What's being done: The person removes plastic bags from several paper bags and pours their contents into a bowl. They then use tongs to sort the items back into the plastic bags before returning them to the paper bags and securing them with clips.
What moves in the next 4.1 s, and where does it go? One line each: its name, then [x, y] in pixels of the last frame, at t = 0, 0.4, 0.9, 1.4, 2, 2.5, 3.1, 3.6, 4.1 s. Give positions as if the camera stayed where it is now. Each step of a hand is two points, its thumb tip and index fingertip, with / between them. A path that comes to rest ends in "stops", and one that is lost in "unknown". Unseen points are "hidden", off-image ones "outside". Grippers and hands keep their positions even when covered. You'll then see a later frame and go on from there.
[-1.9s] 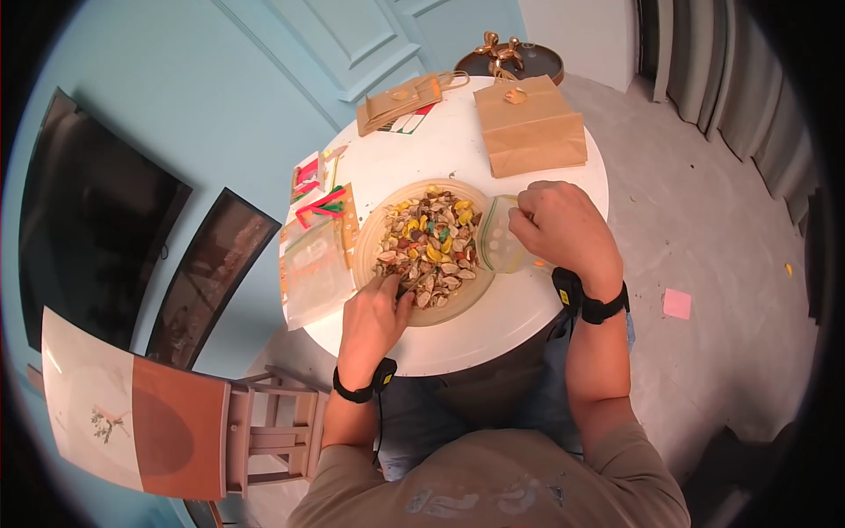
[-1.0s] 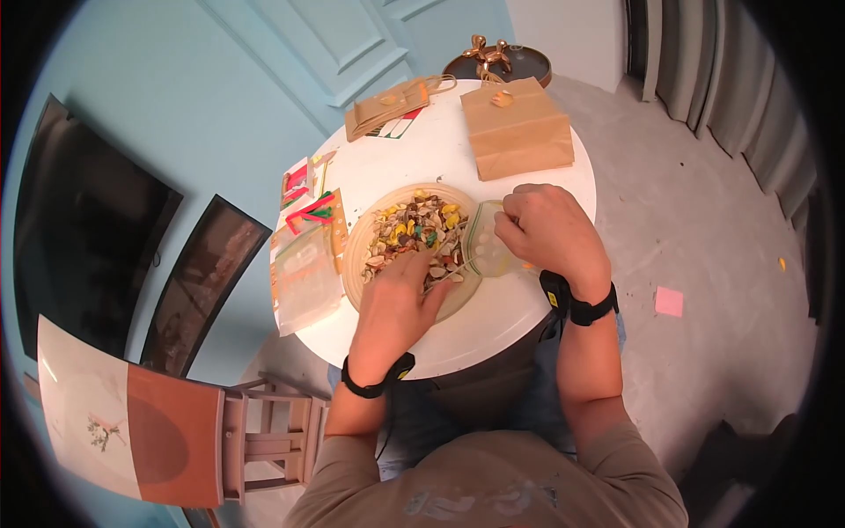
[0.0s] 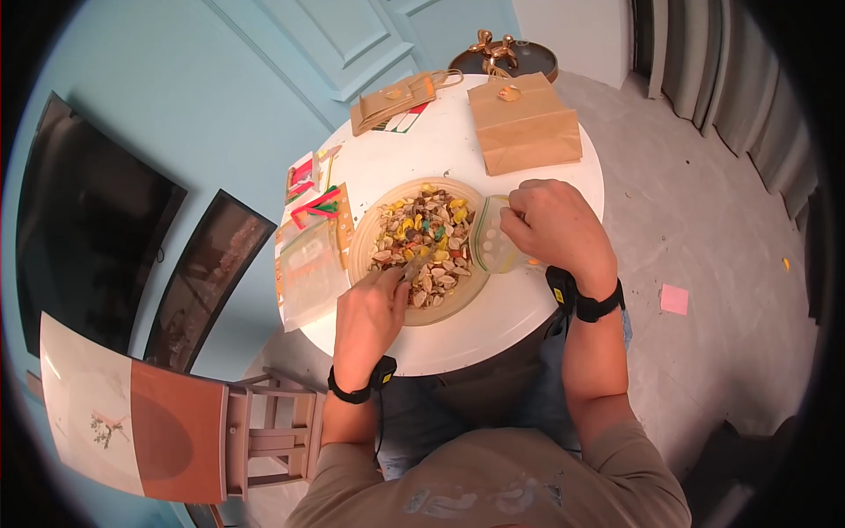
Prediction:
small tongs: [413, 267] [455, 249] [417, 273] [416, 272] [417, 255] [441, 243] [369, 277] [360, 278] [355, 275]
clear zip bag with green seal: [498, 238] [498, 235] [499, 237] [497, 236] [500, 236] [504, 234] [481, 241] stops
left hand: [404, 284]/[397, 282] [456, 273]/[445, 250] [419, 288]/[409, 277] [414, 284]/[408, 276] [408, 276]/[402, 266] [443, 267]/[431, 247] [368, 299]/[351, 284] [366, 290]/[358, 289] [353, 292]/[343, 286]
right hand: [513, 211]/[528, 222] [515, 209]/[529, 218] [515, 210]/[529, 220] [515, 211]/[528, 220] [517, 210]/[531, 219] [522, 208]/[534, 216] [506, 210]/[518, 217] stops

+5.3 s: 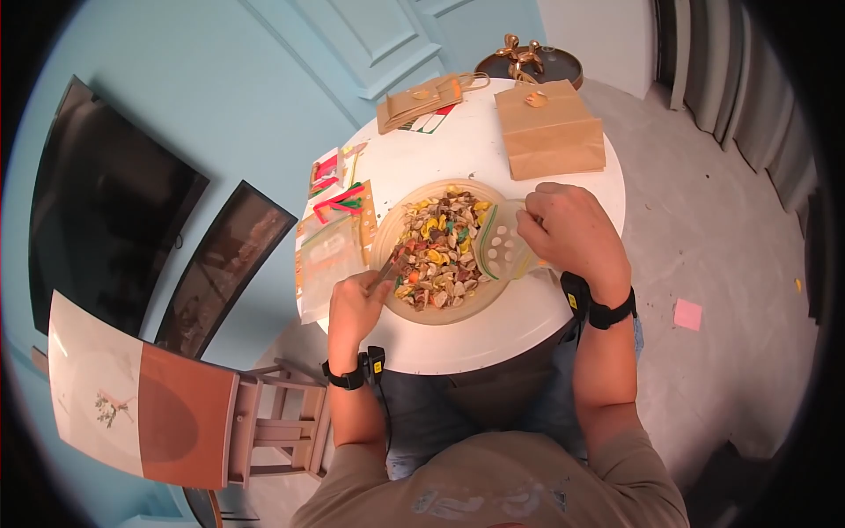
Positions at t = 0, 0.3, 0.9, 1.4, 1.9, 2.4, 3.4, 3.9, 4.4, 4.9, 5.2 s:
small tongs: [388, 269] [401, 262] [409, 270] [402, 276] [406, 275] [457, 244] [392, 299] [398, 291] [412, 269] [446, 257] [414, 295]
left hand: [387, 283]/[379, 284] [398, 280]/[390, 274] [410, 293]/[397, 279] [412, 289]/[400, 283] [405, 286]/[397, 288] [451, 261]/[441, 256] [394, 320]/[381, 306] [394, 305]/[389, 296] [408, 290]/[400, 283] [447, 281]/[433, 262] [416, 310]/[404, 297]

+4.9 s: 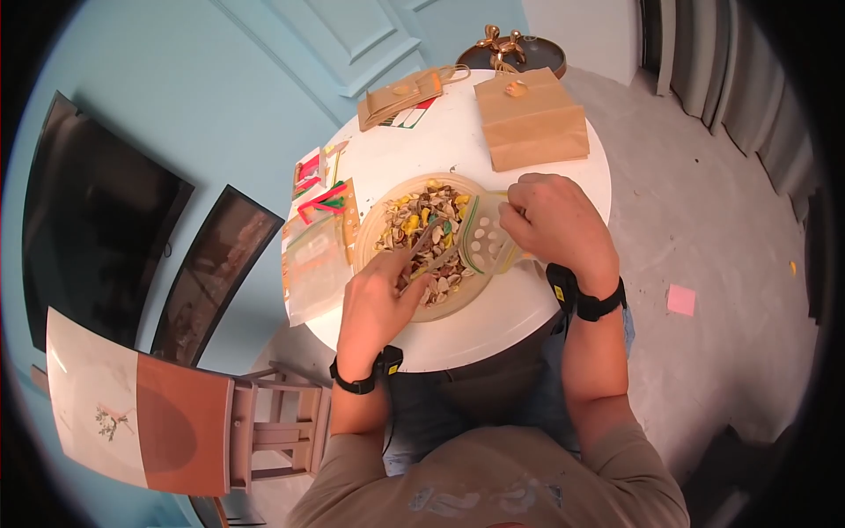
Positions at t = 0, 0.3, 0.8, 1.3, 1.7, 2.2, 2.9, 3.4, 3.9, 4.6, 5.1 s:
small tongs: [425, 253] [396, 293] [400, 290] [429, 263] [418, 271] [408, 300] [415, 293] [435, 261] [403, 299] [407, 288] [437, 252]
left hand: [427, 278]/[412, 259] [399, 308]/[386, 295] [398, 302]/[391, 292] [417, 289]/[408, 276] [416, 299]/[401, 274] [412, 317]/[399, 300] [412, 305]/[401, 300] [424, 285]/[413, 263] [407, 310]/[394, 298] [399, 307]/[390, 300] [426, 281]/[413, 259]
right hand: [512, 208]/[525, 216] [509, 211]/[521, 217] [504, 212]/[518, 218] [502, 213]/[515, 219] [509, 203]/[522, 210] [508, 205]/[523, 213] [507, 206]/[522, 215] [493, 212]/[509, 219] [507, 209]/[521, 216] stops

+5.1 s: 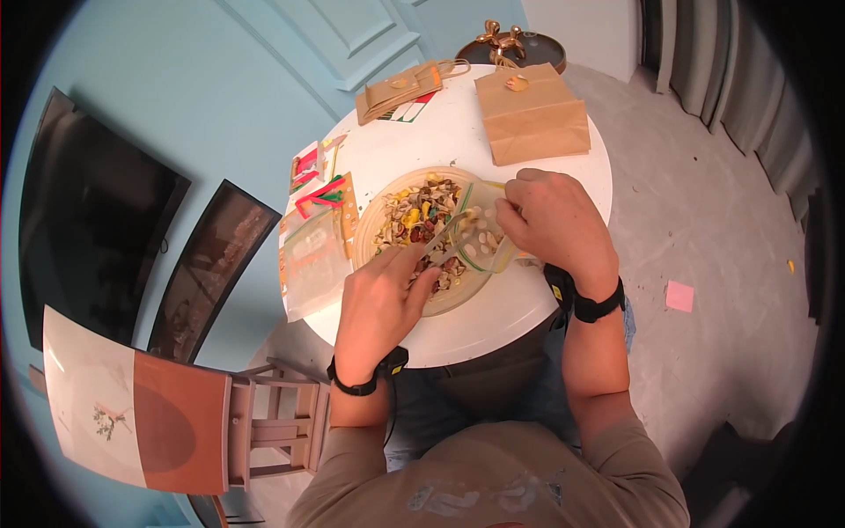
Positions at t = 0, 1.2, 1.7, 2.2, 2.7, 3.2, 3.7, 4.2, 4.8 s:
small tongs: [440, 246] [434, 270] [430, 249] [432, 244] [436, 259] [435, 261] [446, 240] [448, 253] [446, 254]
clear zip bag with green seal: [483, 228] [497, 218] [489, 223] [510, 209] [510, 208] [509, 209] [491, 218] [510, 207] [511, 208]
left hand: [429, 275]/[416, 253] [427, 288]/[419, 284] [420, 275]/[411, 266] [434, 274]/[419, 250] [443, 276]/[429, 262] [433, 274]/[423, 272] [434, 265]/[423, 255] [449, 275]/[437, 253] [451, 269]/[434, 264]
right hand: [508, 203]/[522, 212] [526, 192]/[536, 201] [513, 202]/[523, 209] [541, 178]/[553, 189] [539, 179]/[551, 190] [535, 184]/[546, 195] [514, 197]/[523, 203] [541, 179]/[552, 190] [541, 180]/[551, 192]

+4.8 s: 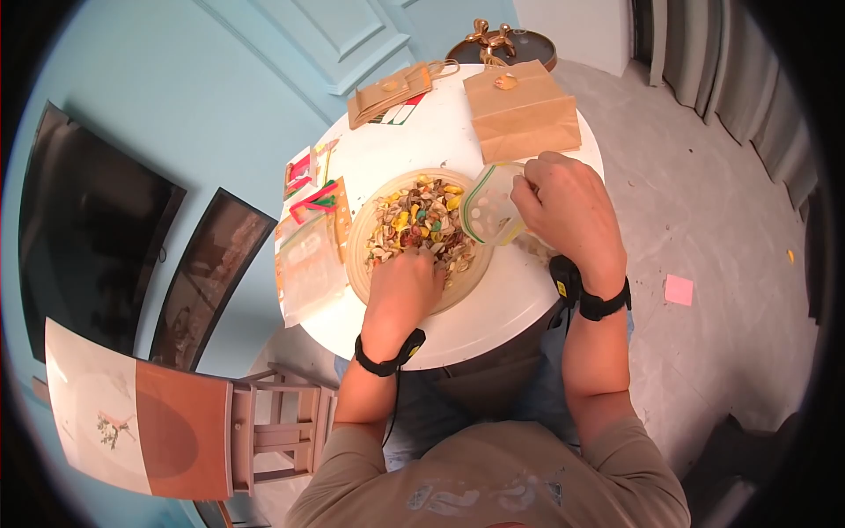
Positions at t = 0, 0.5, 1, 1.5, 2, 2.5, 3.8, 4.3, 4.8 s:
small tongs: [437, 256] [435, 260] [422, 253] [429, 227] [406, 286] [416, 274] [374, 283] [375, 268] [374, 273]
clear zip bag with green seal: [498, 209] [496, 209] [494, 211] [484, 215] [487, 214] [485, 215] [480, 220] stops
left hand: [442, 271]/[425, 266] [439, 271]/[422, 275] [412, 272]/[404, 271] [426, 258]/[411, 241] [415, 304]/[401, 288] [412, 291]/[403, 292] [381, 300]/[365, 293] [382, 287]/[368, 274] [378, 288]/[366, 285]
right hand: [527, 179]/[538, 190] [527, 180]/[538, 191] [521, 185]/[532, 194] [508, 191]/[519, 198] [511, 191]/[522, 200] [508, 193]/[520, 201] [503, 198]/[515, 206] stops

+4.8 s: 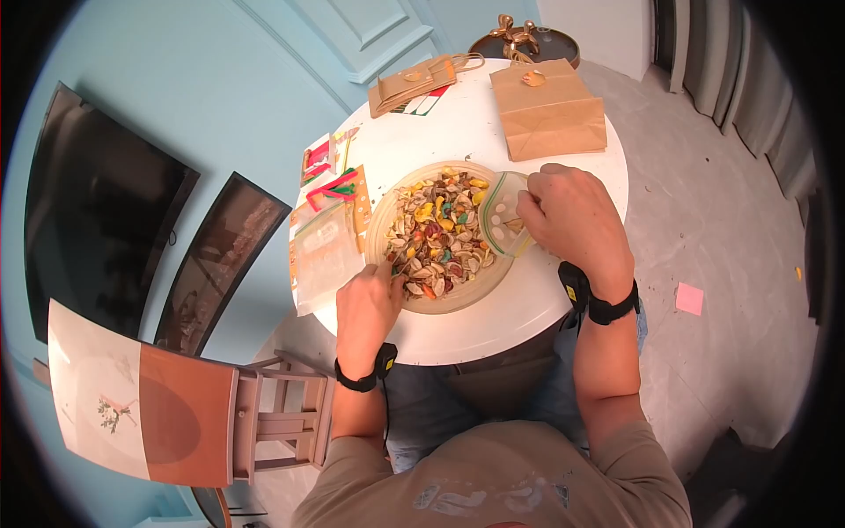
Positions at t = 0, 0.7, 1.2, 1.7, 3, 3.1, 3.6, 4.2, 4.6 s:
small tongs: [396, 264] [466, 233] [381, 252] [373, 257] [451, 235] [460, 236] [373, 243] [392, 250] [388, 245]
left hand: [400, 280]/[387, 276] [463, 256]/[454, 233] [381, 278]/[368, 268] [378, 276]/[367, 276] [440, 260]/[433, 244] [453, 258]/[445, 240] [375, 262]/[363, 261] [392, 259]/[383, 264] [387, 258]/[378, 263]
right hand: [531, 197]/[543, 206] [533, 198]/[543, 206] [531, 194]/[544, 203] [513, 198]/[529, 206] [516, 199]/[531, 209] [517, 200]/[533, 208] [516, 197]/[533, 208] [513, 198]/[528, 208] [523, 198]/[535, 206]

